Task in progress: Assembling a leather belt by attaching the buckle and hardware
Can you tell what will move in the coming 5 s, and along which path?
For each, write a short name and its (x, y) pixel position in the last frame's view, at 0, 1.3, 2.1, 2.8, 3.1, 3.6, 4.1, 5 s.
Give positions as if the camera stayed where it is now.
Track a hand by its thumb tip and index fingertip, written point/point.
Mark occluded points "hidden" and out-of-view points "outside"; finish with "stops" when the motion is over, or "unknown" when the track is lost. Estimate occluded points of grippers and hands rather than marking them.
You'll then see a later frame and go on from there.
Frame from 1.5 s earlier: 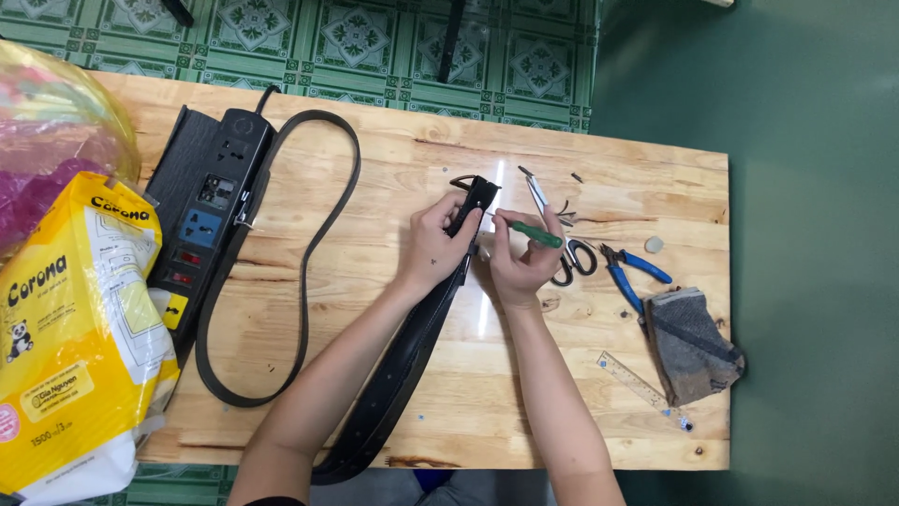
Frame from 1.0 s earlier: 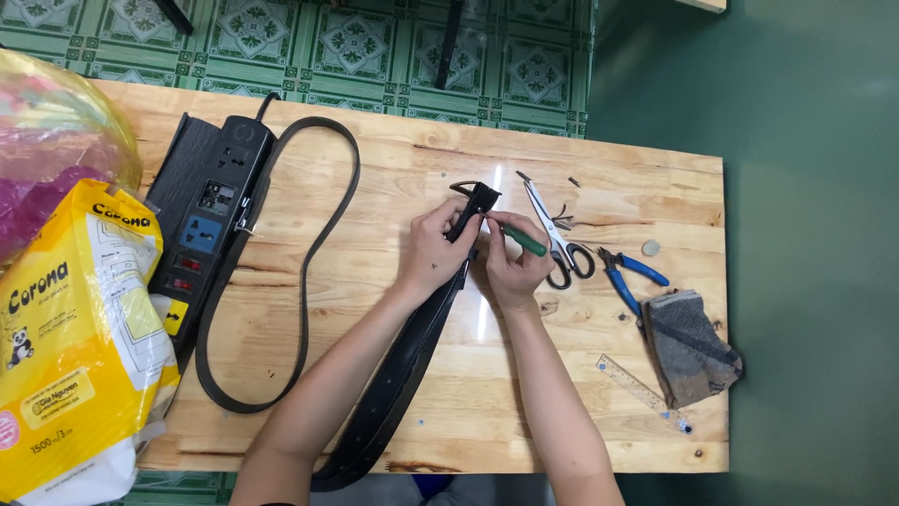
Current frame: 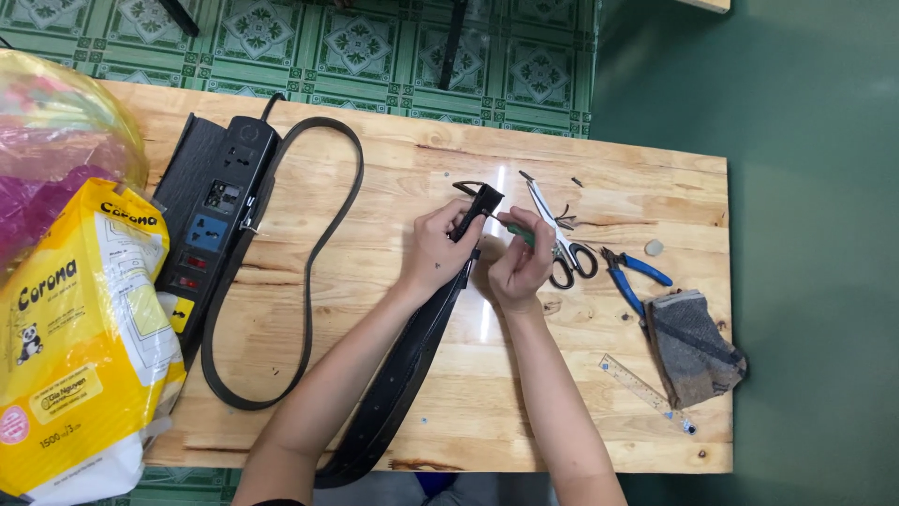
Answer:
right hand: (522, 232)/(546, 215) (524, 233)/(539, 227) (513, 236)/(524, 225) (533, 240)/(531, 218) (534, 227)/(530, 220) (524, 230)/(524, 230) stops

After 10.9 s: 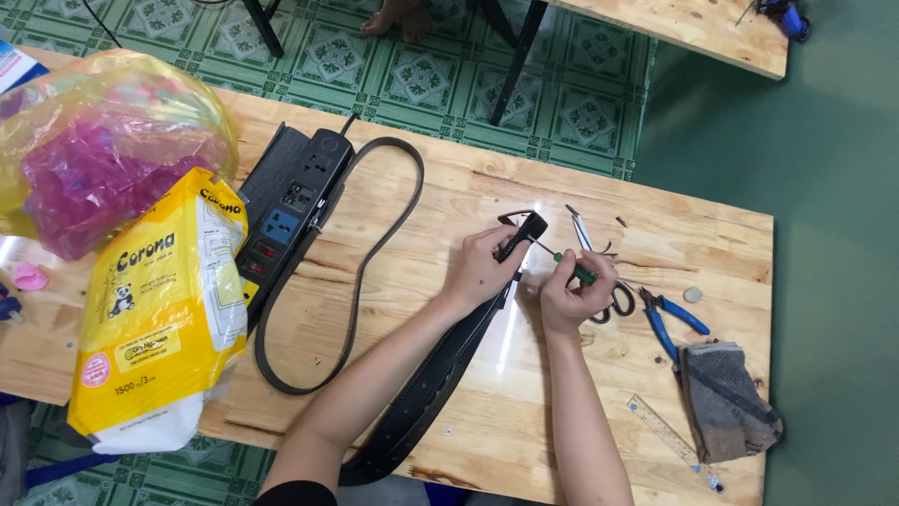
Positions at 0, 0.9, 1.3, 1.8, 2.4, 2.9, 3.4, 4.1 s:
right hand: (573, 248)/(587, 251) (573, 254)/(576, 260) (574, 255)/(577, 265) (570, 256)/(578, 264) (568, 260)/(576, 266) (562, 262)/(569, 266) (565, 260)/(570, 265) (574, 263)/(579, 263)

